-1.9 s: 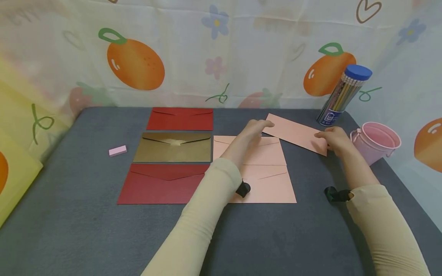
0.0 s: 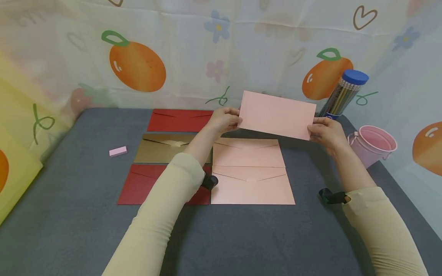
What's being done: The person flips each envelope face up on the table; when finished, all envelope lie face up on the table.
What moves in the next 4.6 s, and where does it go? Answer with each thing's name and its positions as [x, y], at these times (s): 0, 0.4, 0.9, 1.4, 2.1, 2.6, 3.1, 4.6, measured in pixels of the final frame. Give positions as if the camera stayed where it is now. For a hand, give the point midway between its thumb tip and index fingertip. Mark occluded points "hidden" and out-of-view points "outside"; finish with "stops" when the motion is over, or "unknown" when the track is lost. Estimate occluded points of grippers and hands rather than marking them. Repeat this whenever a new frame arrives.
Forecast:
pink envelope: [277, 115] [272, 113] [263, 111] [258, 113] [255, 119] [255, 118] [255, 113] hidden
left hand: [238, 117] [230, 116] [220, 114] [216, 111] [216, 112] stops
right hand: [303, 123] [298, 120] [291, 119] [288, 119] [285, 117] [283, 120] [285, 117] unknown

